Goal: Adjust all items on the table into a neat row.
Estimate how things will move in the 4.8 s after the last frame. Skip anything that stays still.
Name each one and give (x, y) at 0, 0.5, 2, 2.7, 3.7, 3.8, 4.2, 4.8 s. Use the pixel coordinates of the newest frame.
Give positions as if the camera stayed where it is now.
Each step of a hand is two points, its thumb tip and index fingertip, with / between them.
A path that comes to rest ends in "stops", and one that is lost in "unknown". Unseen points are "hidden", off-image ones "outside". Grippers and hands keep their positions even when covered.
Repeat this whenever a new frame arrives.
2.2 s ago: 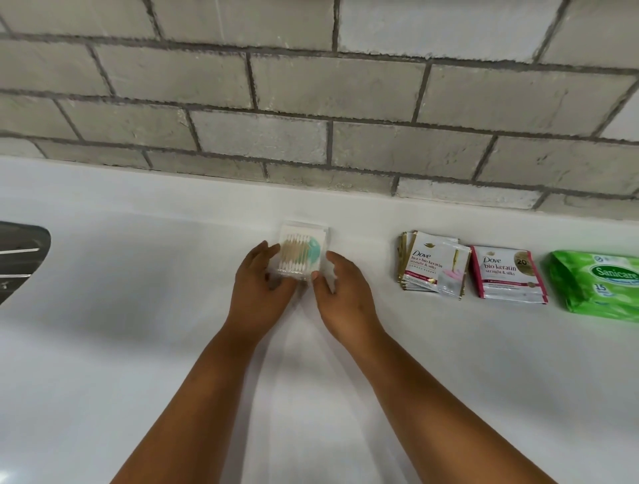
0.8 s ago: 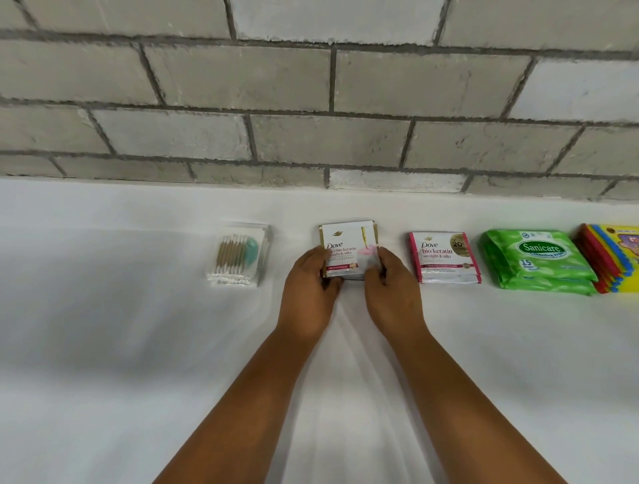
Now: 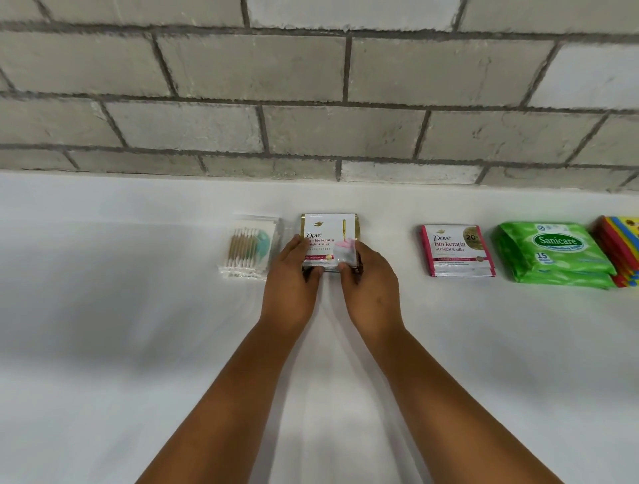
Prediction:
stack of pink-edged Dove sachets: (456, 250) (456, 250) (409, 247) stops
stack of green Sanicare wipes packs: (554, 252) (554, 252) (554, 252) (554, 252) (516, 248) (505, 247) (490, 246) (515, 248)
left hand: (316, 267)/(310, 239) (384, 281)/(378, 256) (398, 270)/(392, 246) (530, 278)/(503, 262) (515, 263)/(493, 244) (505, 261)/(484, 243) (494, 262)/(470, 242) (574, 275)/(538, 248)
right hand: (347, 263)/(346, 239) (445, 274)/(451, 254) (435, 264)/(430, 241) (617, 277)/(623, 261) (570, 270)/(556, 252) (562, 270)/(547, 252) (545, 273)/(534, 255) (630, 293)/outside

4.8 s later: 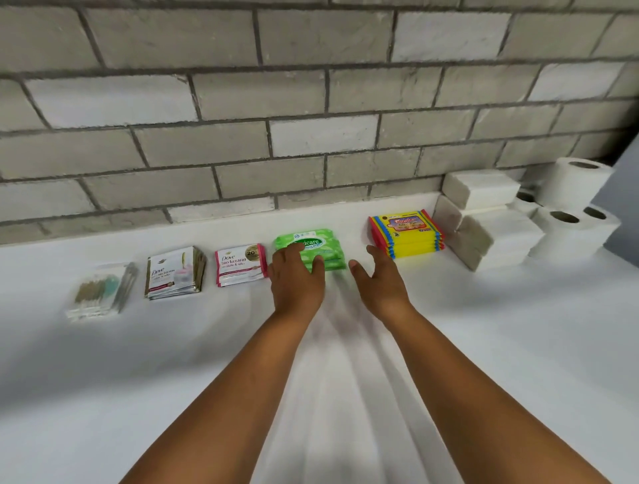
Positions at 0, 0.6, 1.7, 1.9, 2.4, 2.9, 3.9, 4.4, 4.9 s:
stack of yellow baby wipes packs: (405, 234) (405, 234) (387, 234) (387, 234) (385, 235) (384, 235) (386, 235) (377, 235) (379, 237)
left hand: (316, 256)/(301, 244) (385, 242)/(377, 243) (377, 237)/(368, 227) (378, 241)/(366, 228) (331, 269)/(314, 248) (330, 262)/(315, 247) (375, 241)/(364, 238) (363, 246)/(348, 238) (376, 266)/(362, 260)
right hand: (352, 260)/(369, 245) (429, 240)/(431, 231) (415, 232)/(409, 228) (412, 235)/(410, 225) (392, 253)/(391, 232) (393, 251)/(391, 231) (413, 233)/(411, 224) (404, 237)/(404, 227) (422, 254)/(428, 245)

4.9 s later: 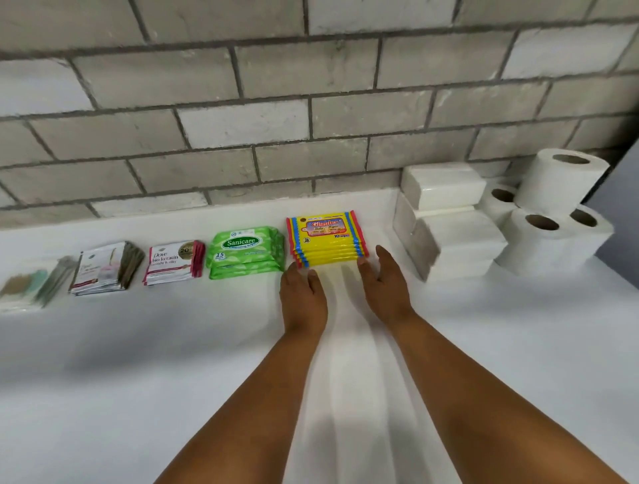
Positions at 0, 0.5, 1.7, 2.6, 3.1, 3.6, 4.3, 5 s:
stack of white tissue packs: (448, 220) (448, 220) (455, 217) (431, 222) stops
left hand: (309, 272)/(299, 263) (367, 268)/(368, 268) (424, 208)/(431, 212) (399, 215)/(401, 213) (396, 213)/(396, 210) (439, 170)/(416, 161) (569, 172)/(569, 174) (514, 201)/(523, 200)
right hand: (362, 260)/(377, 249) (415, 263)/(407, 262) (502, 184)/(469, 194) (461, 207)/(437, 212) (457, 206)/(429, 212) (562, 169)/(513, 171) outside (604, 188)/(563, 192)

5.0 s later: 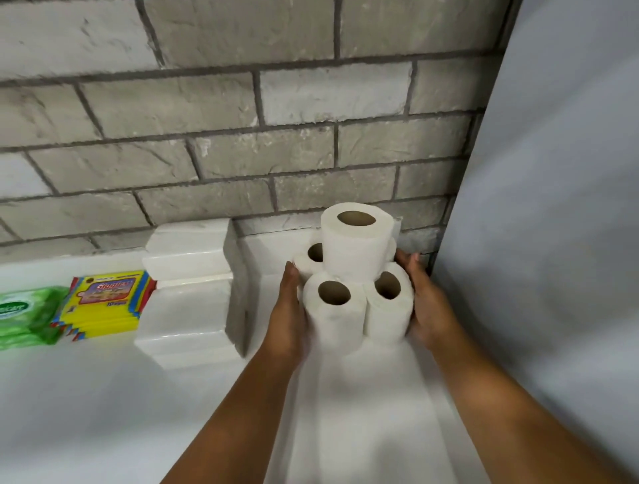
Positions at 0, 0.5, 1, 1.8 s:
stack of toilet paper rolls: (353, 274) (336, 276) (324, 278) (322, 278)
left hand: (298, 267)/(324, 262) (288, 270)/(310, 262) (275, 268)/(296, 264) (319, 334)/(290, 293)
right hand: (405, 251)/(382, 250) (384, 253)/(361, 251) (372, 253)/(348, 250) (345, 329)/(362, 286)

